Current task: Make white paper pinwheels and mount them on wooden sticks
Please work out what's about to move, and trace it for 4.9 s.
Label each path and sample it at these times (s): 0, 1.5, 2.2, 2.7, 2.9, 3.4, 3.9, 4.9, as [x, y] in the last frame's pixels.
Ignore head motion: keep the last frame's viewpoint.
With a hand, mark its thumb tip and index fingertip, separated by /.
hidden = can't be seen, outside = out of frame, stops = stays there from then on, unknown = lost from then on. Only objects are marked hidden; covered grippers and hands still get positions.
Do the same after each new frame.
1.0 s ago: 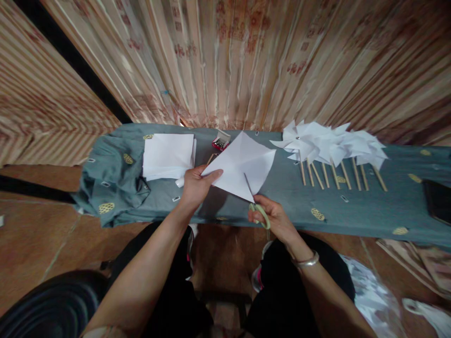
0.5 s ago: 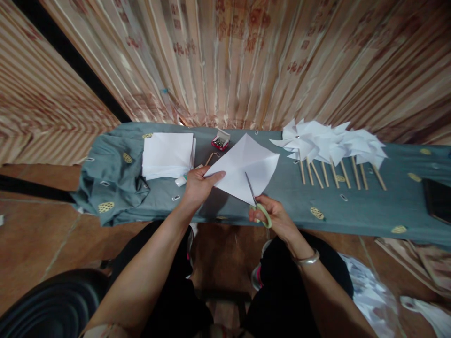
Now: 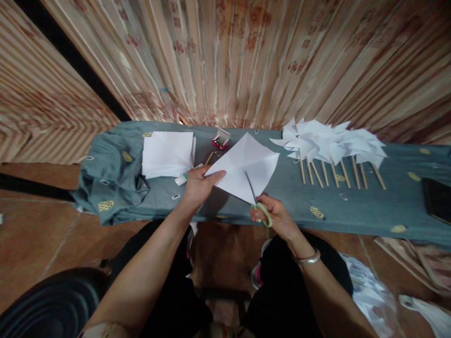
creased white paper square: [245, 167] [246, 191] [266, 172] [250, 175] [240, 162] [231, 152] [238, 156] [239, 158]
green-handled scissors: [257, 202] [307, 191] [288, 186] [278, 189] [271, 196] [257, 212] stops
left hand: [230, 173]/[224, 170] [231, 187]/[228, 186] [261, 200]/[255, 183] [235, 170]/[234, 169] [222, 161]/[220, 160] [212, 151]/[212, 154] [220, 154]/[225, 159] [221, 156]/[224, 158]
right hand: [251, 212]/[250, 204] [287, 200]/[293, 184] [274, 189]/[282, 182] [262, 193]/[267, 186] [261, 200]/[259, 195] [250, 222]/[245, 217] stops

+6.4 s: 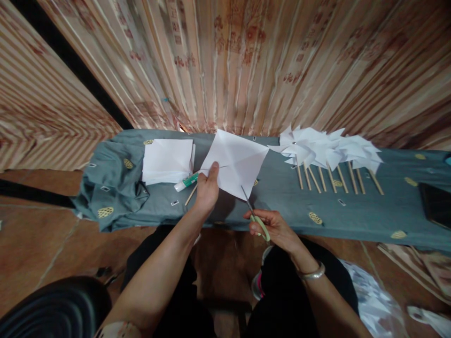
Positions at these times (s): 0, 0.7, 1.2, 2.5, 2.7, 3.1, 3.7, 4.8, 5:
creased white paper square: [234, 163] [238, 166] [236, 166] [241, 173] [243, 174] [243, 174] [243, 174] [231, 169] [236, 184]
green-handled scissors: [253, 214] [254, 213] [253, 212] [253, 211] [255, 211] [255, 211] [255, 209] [266, 224] [311, 207]
left hand: [217, 161]/[218, 167] [221, 165]/[224, 168] [219, 164]/[222, 168] [226, 169]/[226, 176] [228, 171]/[229, 177] [229, 171]/[228, 180] [229, 171]/[229, 180] [212, 166]/[213, 165] [220, 177]/[220, 175]
right hand: [249, 226]/[243, 221] [247, 226]/[244, 219] [246, 227]/[244, 218] [245, 223]/[243, 218] [246, 224]/[245, 221] [247, 222]/[247, 220] [247, 220]/[246, 220] [263, 242]/[260, 235] [297, 214]/[291, 206]

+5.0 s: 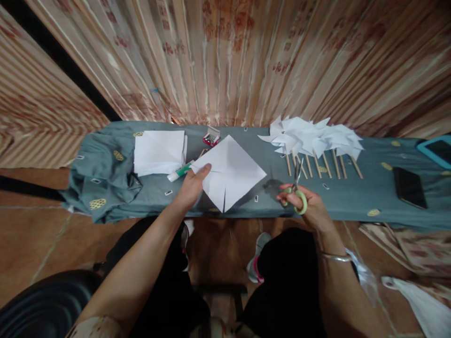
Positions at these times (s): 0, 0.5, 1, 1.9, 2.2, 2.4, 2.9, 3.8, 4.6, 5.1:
creased white paper square: [227, 172] [243, 196] [261, 161] [215, 146] [222, 148] stops
green-handled scissors: [296, 189] [274, 187] [291, 176] [245, 201] [244, 198] stops
left hand: [211, 165]/[212, 164] [233, 183]/[230, 187] [240, 180]/[243, 179] [202, 150]/[202, 142] [207, 151]/[210, 145] [209, 152]/[210, 145] [209, 150]/[210, 145] [208, 154]/[212, 147] stops
right hand: [283, 196]/[278, 190] [262, 196]/[262, 189] [274, 174]/[278, 172] [241, 209]/[232, 207] [240, 204]/[233, 204] stops

